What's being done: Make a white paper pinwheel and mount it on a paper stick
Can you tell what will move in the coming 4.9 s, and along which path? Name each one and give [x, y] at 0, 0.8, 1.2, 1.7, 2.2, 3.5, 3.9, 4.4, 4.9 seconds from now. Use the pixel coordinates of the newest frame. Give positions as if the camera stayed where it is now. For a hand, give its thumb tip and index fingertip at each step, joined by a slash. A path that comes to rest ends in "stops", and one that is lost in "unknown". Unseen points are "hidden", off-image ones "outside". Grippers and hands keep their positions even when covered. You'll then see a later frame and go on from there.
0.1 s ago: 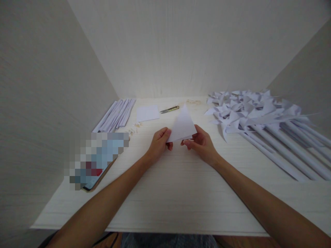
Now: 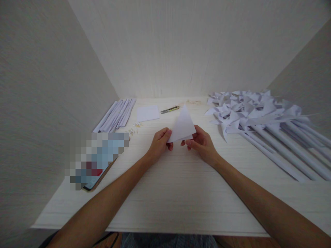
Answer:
white square paper sheet: [183, 127] [178, 132] [173, 128] [184, 141] [190, 130] [174, 129] [173, 133] [178, 131] [187, 135]
left hand: [173, 130]/[171, 139] [177, 132]/[178, 139] [168, 126]/[171, 129] [182, 140]/[180, 142] [179, 136]/[178, 140] [159, 121]/[158, 128] [159, 121]/[160, 129] [173, 133]/[174, 137] [168, 145]/[186, 127]
right hand: [183, 142]/[184, 132] [183, 136]/[184, 145] [184, 134]/[186, 144] [185, 136]/[185, 136] [195, 126]/[194, 126] [192, 129]/[196, 135] [182, 144]/[186, 150] [180, 146]/[183, 152] [184, 139]/[184, 140]

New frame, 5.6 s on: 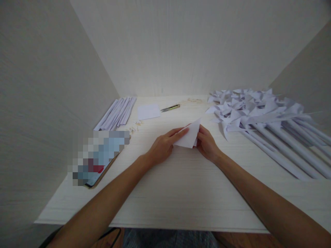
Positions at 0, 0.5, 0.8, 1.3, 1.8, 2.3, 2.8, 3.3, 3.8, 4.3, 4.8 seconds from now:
white square paper sheet: [189, 136] [189, 139] [189, 139] [186, 132] [183, 134] [180, 135] [178, 127] [181, 123] [180, 123] [178, 121] [172, 127]
left hand: [171, 144]/[190, 128] [173, 146]/[190, 128] [181, 144]/[188, 132] [184, 136]/[182, 150] [189, 143]/[190, 154] [174, 134]/[169, 143] [165, 129]/[167, 118] [165, 125]/[168, 130] [166, 124]/[167, 129] [169, 123]/[162, 114] [174, 126]/[175, 125]
right hand: [189, 129]/[189, 130] [195, 125]/[191, 130] [195, 125]/[189, 128] [184, 147]/[180, 135] [182, 142]/[182, 134] [190, 137]/[190, 125] [191, 134]/[190, 130] [193, 127]/[191, 130] [192, 127]/[193, 131] [189, 128]/[188, 132] [179, 139]/[184, 145]

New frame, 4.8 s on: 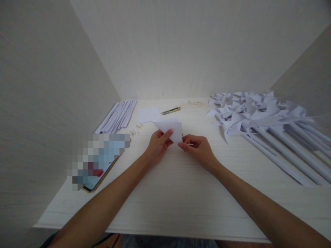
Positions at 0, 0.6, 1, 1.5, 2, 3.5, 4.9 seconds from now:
white square paper sheet: [172, 130] [180, 142] [185, 154] [188, 157] [188, 157] [189, 156] [164, 141]
left hand: [174, 129]/[175, 129] [186, 142]/[185, 139] [192, 154]/[189, 151] [194, 158]/[190, 154] [194, 159]/[189, 155] [194, 160]/[189, 157] [158, 124]/[160, 123]
right hand: [179, 143]/[184, 148] [190, 132]/[188, 139] [189, 134]/[185, 137] [189, 134]/[186, 138] [191, 132]/[185, 137] [190, 133]/[188, 139] [180, 146]/[182, 152]

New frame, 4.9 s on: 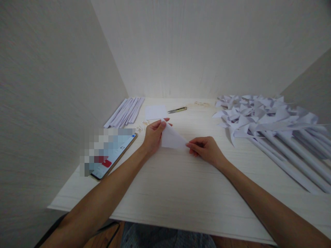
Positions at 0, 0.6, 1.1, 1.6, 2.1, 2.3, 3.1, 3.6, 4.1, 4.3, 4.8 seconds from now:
white square paper sheet: [171, 138] [170, 140] [169, 140] [169, 140] [169, 141] [168, 141] [169, 140] [173, 143] [173, 147] [173, 148] [167, 143]
left hand: [167, 121]/[168, 121] [163, 121]/[166, 120] [163, 121]/[163, 123] [163, 120]/[163, 124] [163, 119]/[162, 123] [164, 119]/[162, 124] [164, 119]/[162, 125] [170, 120]/[173, 127] [166, 122]/[168, 133] [164, 121]/[166, 132] [157, 119]/[159, 130]
right hand: [186, 144]/[187, 151] [185, 146]/[186, 152] [184, 147]/[186, 153] [185, 147]/[187, 153] [184, 147]/[186, 154] [184, 147]/[186, 154] [183, 147]/[186, 152] [181, 148]/[187, 155] [177, 150]/[186, 156] [175, 153]/[185, 159] [179, 151]/[187, 161]

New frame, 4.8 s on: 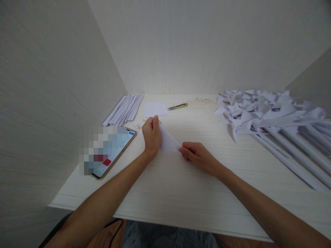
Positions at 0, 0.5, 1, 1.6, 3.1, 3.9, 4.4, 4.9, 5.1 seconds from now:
white square paper sheet: [167, 141] [169, 142] [169, 143] [168, 140] [178, 152] [178, 151] [174, 146] [170, 142] [170, 142]
left hand: [156, 116]/[159, 127] [161, 118]/[163, 129] [168, 120]/[168, 130] [165, 117]/[165, 123] [172, 122]/[173, 131] [171, 123]/[173, 131] [164, 120]/[167, 128] [158, 118]/[161, 125] [158, 118]/[162, 125]
right hand: [179, 149]/[188, 159] [179, 151]/[191, 161] [179, 153]/[187, 165] [182, 147]/[191, 159] [180, 146]/[190, 155] [182, 142]/[192, 153] [183, 142]/[192, 153] [182, 143]/[193, 154] [183, 142]/[196, 153]

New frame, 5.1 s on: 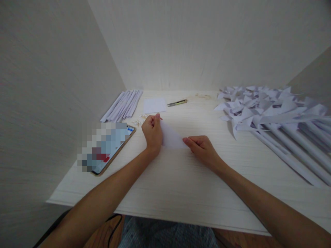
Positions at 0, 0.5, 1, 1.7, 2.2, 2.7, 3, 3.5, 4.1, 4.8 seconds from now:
white square paper sheet: [170, 138] [169, 131] [175, 125] [193, 123] [194, 127] stops
left hand: [158, 113]/[161, 121] [156, 109]/[160, 118] [170, 115]/[166, 120] [198, 139]/[192, 145] [197, 145]/[191, 150] [198, 147]/[189, 151] [197, 146]/[190, 150] [196, 148]/[187, 152] [197, 149]/[187, 152] [197, 147]/[189, 150]
right hand: [182, 138]/[196, 150] [189, 133]/[193, 147] [183, 139]/[189, 150] [194, 127]/[197, 140] [199, 125]/[200, 139] [204, 121]/[204, 137] [208, 119]/[206, 135] [212, 117]/[213, 133] [213, 116]/[215, 133] [218, 113]/[216, 134]

